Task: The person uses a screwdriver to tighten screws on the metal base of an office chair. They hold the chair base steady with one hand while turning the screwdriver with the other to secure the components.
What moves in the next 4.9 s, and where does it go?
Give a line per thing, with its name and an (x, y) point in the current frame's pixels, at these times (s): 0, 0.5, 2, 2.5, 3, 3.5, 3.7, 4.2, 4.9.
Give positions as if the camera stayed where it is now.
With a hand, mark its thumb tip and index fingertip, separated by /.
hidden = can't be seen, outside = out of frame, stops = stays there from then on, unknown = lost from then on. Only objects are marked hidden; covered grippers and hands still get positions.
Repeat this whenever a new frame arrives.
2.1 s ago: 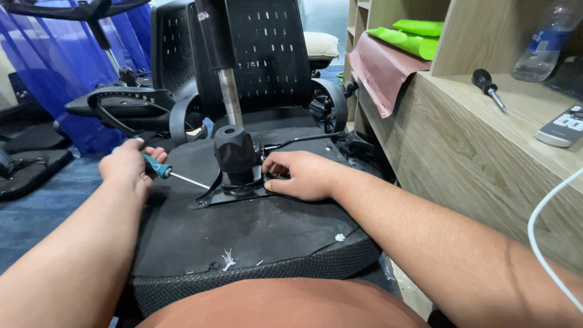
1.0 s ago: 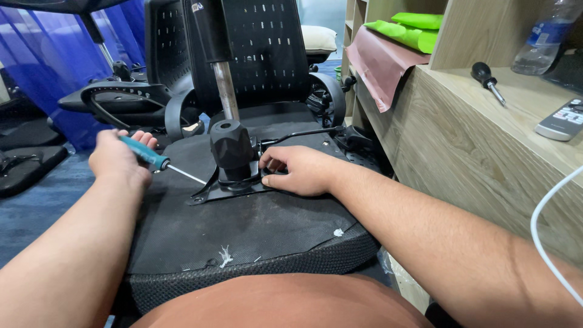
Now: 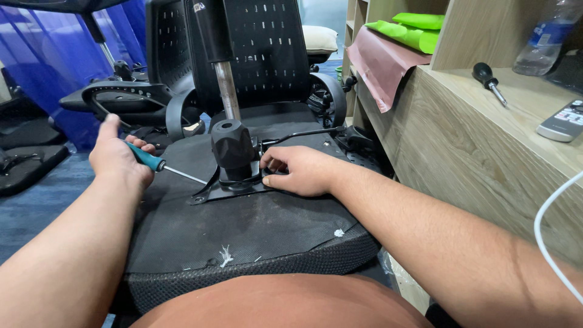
left hand: (105, 114)/(122, 131) (100, 128)/(123, 128) (116, 130)/(127, 136) (118, 126)/(124, 141) (102, 119)/(121, 133) (123, 121)/(133, 131) (109, 131)/(122, 133) (120, 127)/(127, 141) (119, 125)/(122, 141)

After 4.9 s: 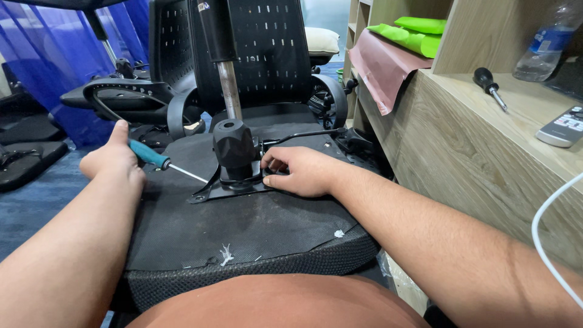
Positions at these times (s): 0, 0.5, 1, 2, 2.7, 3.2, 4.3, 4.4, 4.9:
left hand: (120, 122)/(123, 138) (121, 128)/(130, 137) (108, 128)/(123, 135) (118, 125)/(123, 133) (106, 128)/(121, 137) (135, 144)/(131, 158) (119, 125)/(126, 134) (133, 141)/(137, 160) (129, 133)/(145, 150)

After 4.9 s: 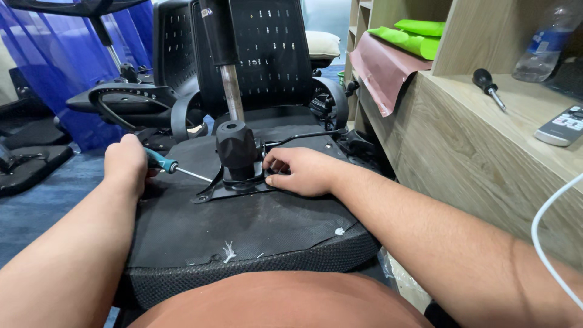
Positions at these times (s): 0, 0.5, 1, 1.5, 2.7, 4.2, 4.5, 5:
left hand: (133, 136)/(148, 153) (133, 141)/(149, 150) (142, 139)/(144, 143) (146, 136)/(145, 156) (149, 142)/(147, 157) (135, 141)/(143, 155) (143, 137)/(136, 157) (137, 135)/(139, 155)

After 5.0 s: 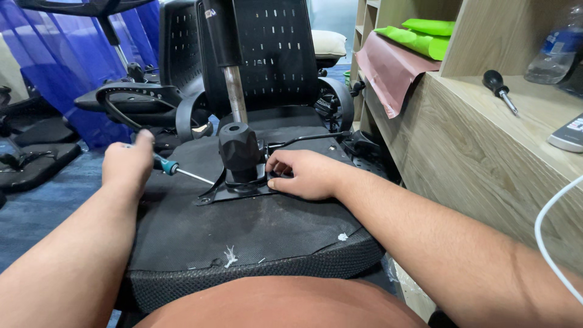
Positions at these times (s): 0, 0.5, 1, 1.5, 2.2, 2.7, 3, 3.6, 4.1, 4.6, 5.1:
left hand: (143, 136)/(144, 156) (135, 130)/(134, 135) (131, 132)/(134, 140) (145, 130)/(139, 143) (138, 137)/(142, 150) (121, 121)/(132, 131) (129, 127)/(133, 134) (138, 133)/(138, 142) (131, 132)/(132, 140) (143, 132)/(144, 145) (133, 131)/(140, 143)

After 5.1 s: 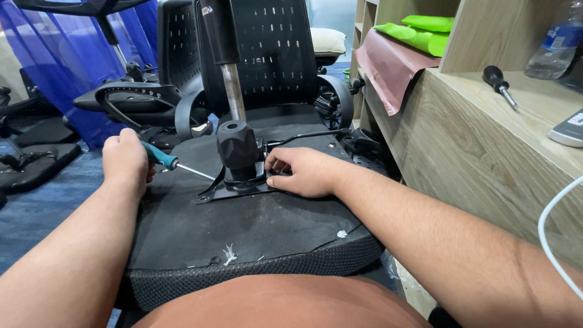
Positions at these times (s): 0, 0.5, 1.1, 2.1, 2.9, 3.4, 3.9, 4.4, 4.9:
left hand: (130, 130)/(138, 143) (130, 132)/(123, 137) (128, 136)/(130, 143) (131, 137)/(142, 144) (143, 134)/(140, 140) (144, 137)/(141, 143) (148, 140)/(141, 158) (134, 127)/(134, 131) (140, 131)/(129, 136)

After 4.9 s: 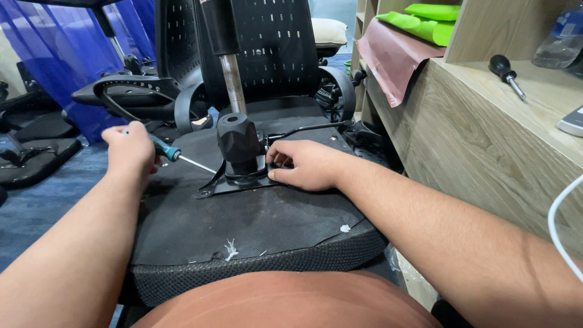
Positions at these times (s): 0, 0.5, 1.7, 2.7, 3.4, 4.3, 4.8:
teal-handled screwdriver: (170, 152) (169, 152) (171, 149) (208, 92) (279, 131) (315, 118) (315, 122)
left hand: (140, 125)/(129, 129) (133, 125)/(133, 129) (155, 129)/(134, 116) (216, 104)/(210, 83) (271, 151)/(282, 114) (301, 165)/(289, 121) (301, 150)/(298, 156)
right hand: (272, 177)/(270, 163) (272, 177)/(271, 164) (271, 180)/(270, 166) (271, 173)/(266, 145) (280, 133)/(276, 104) (311, 112)/(324, 100) (321, 99)/(339, 87)

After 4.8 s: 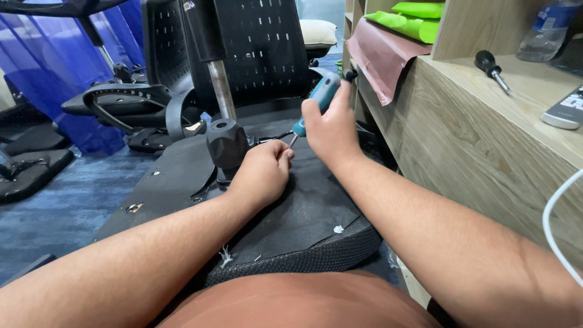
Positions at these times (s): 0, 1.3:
left hand: (292, 151)/(290, 157) (292, 174)/(294, 143)
right hand: (309, 99)/(326, 86) (310, 94)/(335, 69)

